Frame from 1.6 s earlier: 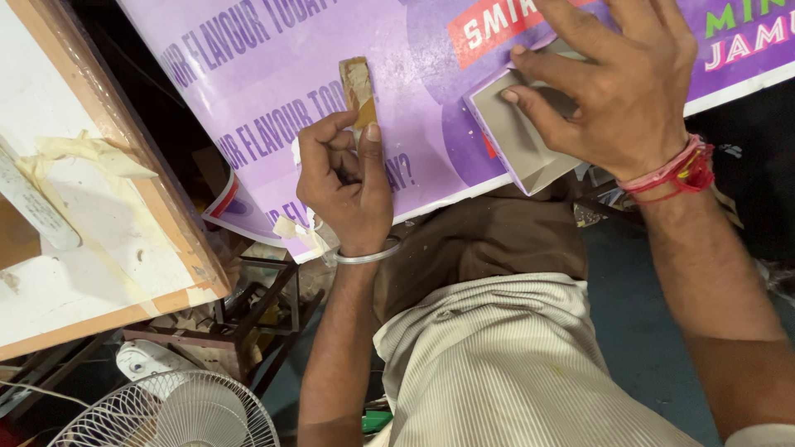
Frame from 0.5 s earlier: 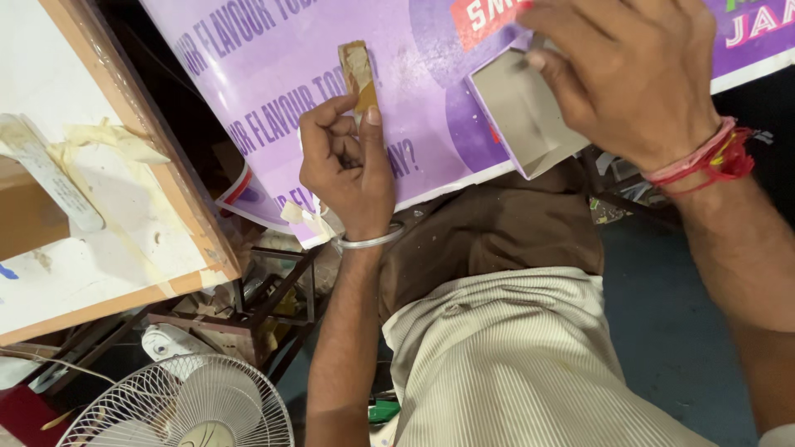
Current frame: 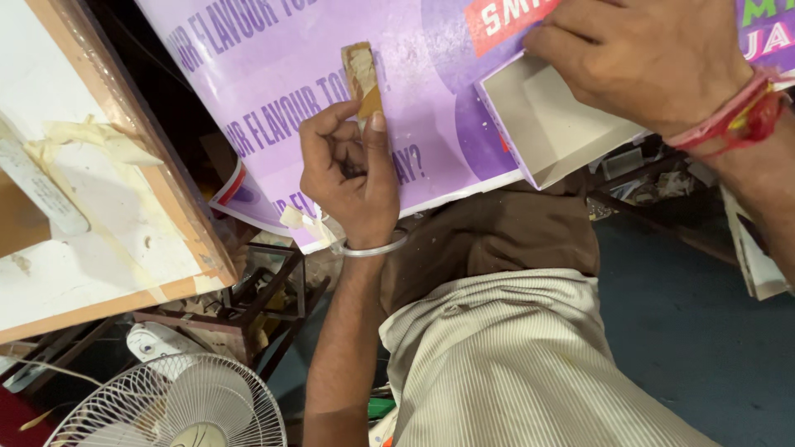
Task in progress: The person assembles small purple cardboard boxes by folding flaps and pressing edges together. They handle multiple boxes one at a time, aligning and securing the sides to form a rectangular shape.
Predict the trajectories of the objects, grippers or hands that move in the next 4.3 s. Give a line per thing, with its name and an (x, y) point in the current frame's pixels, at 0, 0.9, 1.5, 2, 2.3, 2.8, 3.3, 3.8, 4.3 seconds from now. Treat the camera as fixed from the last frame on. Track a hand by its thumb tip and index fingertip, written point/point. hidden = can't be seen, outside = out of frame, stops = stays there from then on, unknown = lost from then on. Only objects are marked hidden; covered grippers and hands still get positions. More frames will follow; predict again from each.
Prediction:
flat tape-wrapped scraper tool: (363, 84) (365, 90) (453, 115) (498, 131) (473, 79) (498, 163) (497, 121) (443, 154) (457, 119)
larger purple cardboard box: (562, 112) (549, 120) (551, 111) (539, 109) (534, 133) (537, 114) (535, 115) (501, 152) (509, 189)
left hand: (376, 117)/(353, 107) (377, 119)/(352, 103) (442, 144)/(438, 116) (460, 150)/(483, 125) (430, 109)/(451, 81) (458, 173)/(479, 153) (462, 151)/(481, 132) (436, 168)/(428, 140) (451, 142)/(433, 118)
right hand: (565, 41)/(551, 44) (561, 105)/outside (564, 182)/(621, 47) (540, 192)/(511, 98) (539, 205)/(511, 130) (548, 204)/(524, 113) (530, 203)/(521, 111) (520, 131)/(524, 19) (539, 263)/(578, 86)

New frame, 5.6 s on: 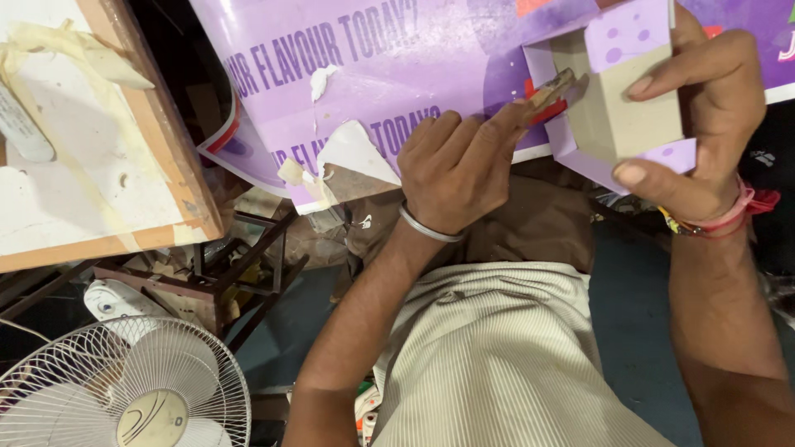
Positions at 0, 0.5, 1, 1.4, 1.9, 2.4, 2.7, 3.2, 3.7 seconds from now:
flat tape-wrapped scraper tool: (542, 98) (548, 121) (563, 139) (542, 165) (529, 119) (543, 114) (511, 83) (522, 80) (510, 65)
larger purple cardboard box: (609, 97) (600, 106) (598, 104) (589, 106) (595, 109) (598, 102) (591, 104) (591, 94) (596, 91)
left hand: (516, 125)/(515, 99) (534, 140)/(529, 142) (546, 159)/(549, 154) (510, 181)/(521, 170) (515, 126)/(510, 128) (510, 123)/(523, 118) (500, 111)/(500, 111) (514, 99)/(512, 98) (500, 103)/(502, 89)
right hand: (624, 169)/(651, 82) (613, 167)/(615, 98) (614, 168)/(611, 98) (606, 168)/(610, 103) (609, 171)/(604, 102) (614, 167)/(608, 100) (605, 172)/(602, 102) (609, 165)/(611, 92) (605, 158)/(610, 86)

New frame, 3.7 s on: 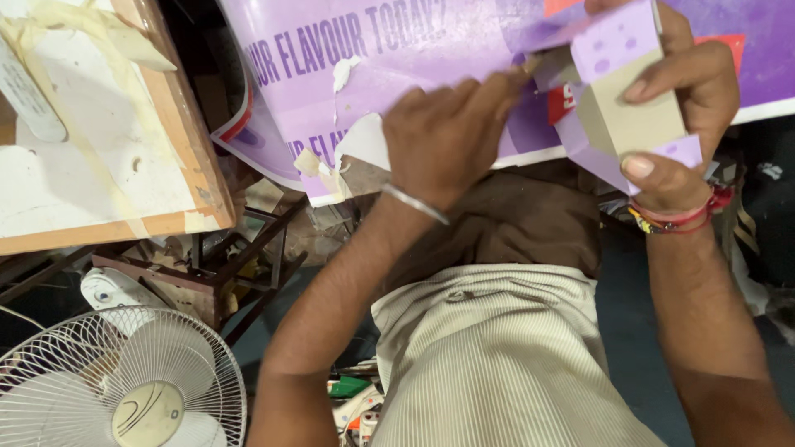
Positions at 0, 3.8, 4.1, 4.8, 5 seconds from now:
flat tape-wrapped scraper tool: (527, 67) (514, 124) (427, 86) (429, 63) (456, 42)
small purple cardboard box: hidden hidden (511, 93) (478, 13) outside
left hand: (515, 105)/(517, 91) (485, 146)/(496, 135) (440, 75)/(436, 70) (432, 76)/(426, 67) (437, 89)/(435, 78)

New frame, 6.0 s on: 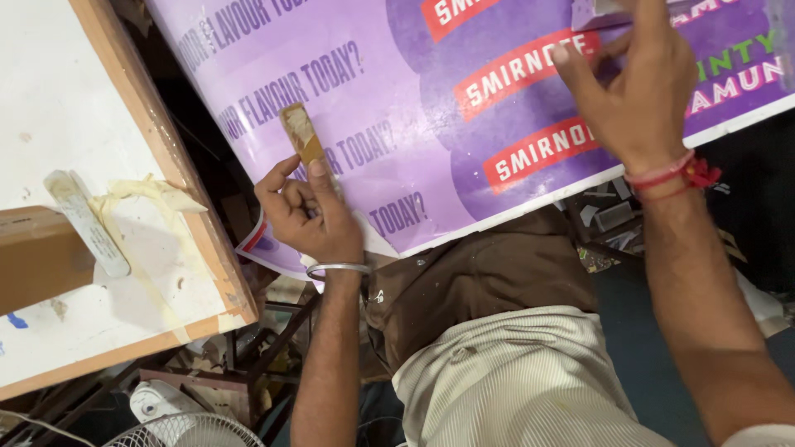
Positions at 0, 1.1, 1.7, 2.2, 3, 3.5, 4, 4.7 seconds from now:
flat tape-wrapped scraper tool: (304, 140) (424, 159) (450, 137) (480, 129) (478, 105) hidden hidden (484, 172)
small purple cardboard box: hidden (536, 124) (514, 129) (509, 139) (519, 139) (510, 141) (504, 139) (527, 135)
left hand: (312, 164)/(298, 162) (419, 163)/(405, 158) (430, 148)/(438, 131) (456, 149)/(457, 131) (464, 126)/(454, 104) unknown
right hand: (545, 55)/outside (532, 197)/(577, 71) (500, 201)/(472, 120) (502, 197)/(483, 143) (527, 207)/(507, 145) (510, 198)/(497, 140) (500, 191)/(498, 143) (515, 202)/(506, 145)

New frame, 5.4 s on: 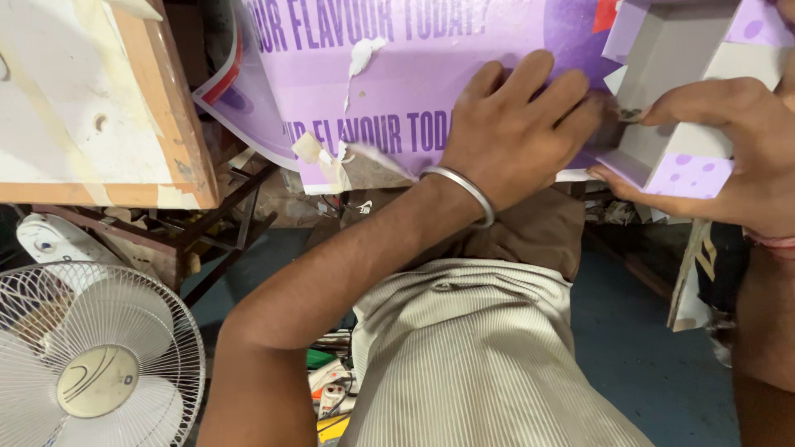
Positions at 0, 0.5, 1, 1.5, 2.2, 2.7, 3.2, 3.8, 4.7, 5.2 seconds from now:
flat tape-wrapped scraper tool: (619, 115) (617, 108) (548, 85) (587, 94) (556, 31) (563, 133) (538, 48) (548, 61) (524, 36) (534, 39)
small purple cardboard box: (686, 97) (683, 84) (697, 87) (637, 48) (644, 88) (649, 66) (642, 73) (624, 74) (622, 42) (608, 34)
left hand: (576, 128)/(579, 111) (567, 125)/(581, 104) (546, 108)/(546, 70) (566, 115)/(572, 66) (523, 75)/(535, 65) (525, 133)/(540, 129) (516, 65)/(522, 53) (531, 73)/(538, 60) (529, 46)/(503, 32) (539, 51)/(516, 32)
right hand: (606, 170)/(651, 106) (611, 164)/(658, 93) (636, 171)/(698, 20) (736, 7)/outside (605, 83)/(622, 26) (621, 55)/outside (612, 67)/(627, 16) (643, 29)/outside (613, 129)/(591, 82) (610, 115)/(572, 76)

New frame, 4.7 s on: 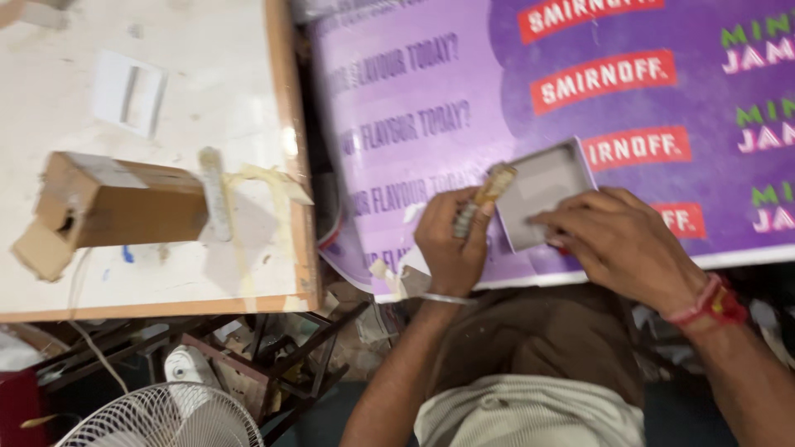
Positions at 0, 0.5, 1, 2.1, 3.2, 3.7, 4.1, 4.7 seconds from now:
right hand: (561, 246)/(534, 218) (560, 238)/(528, 216) (544, 234)/(544, 225) (537, 234)/(539, 203) (590, 229)/(593, 208) (535, 277)/(551, 208) (524, 253)/(539, 257) (550, 244)/(606, 174)

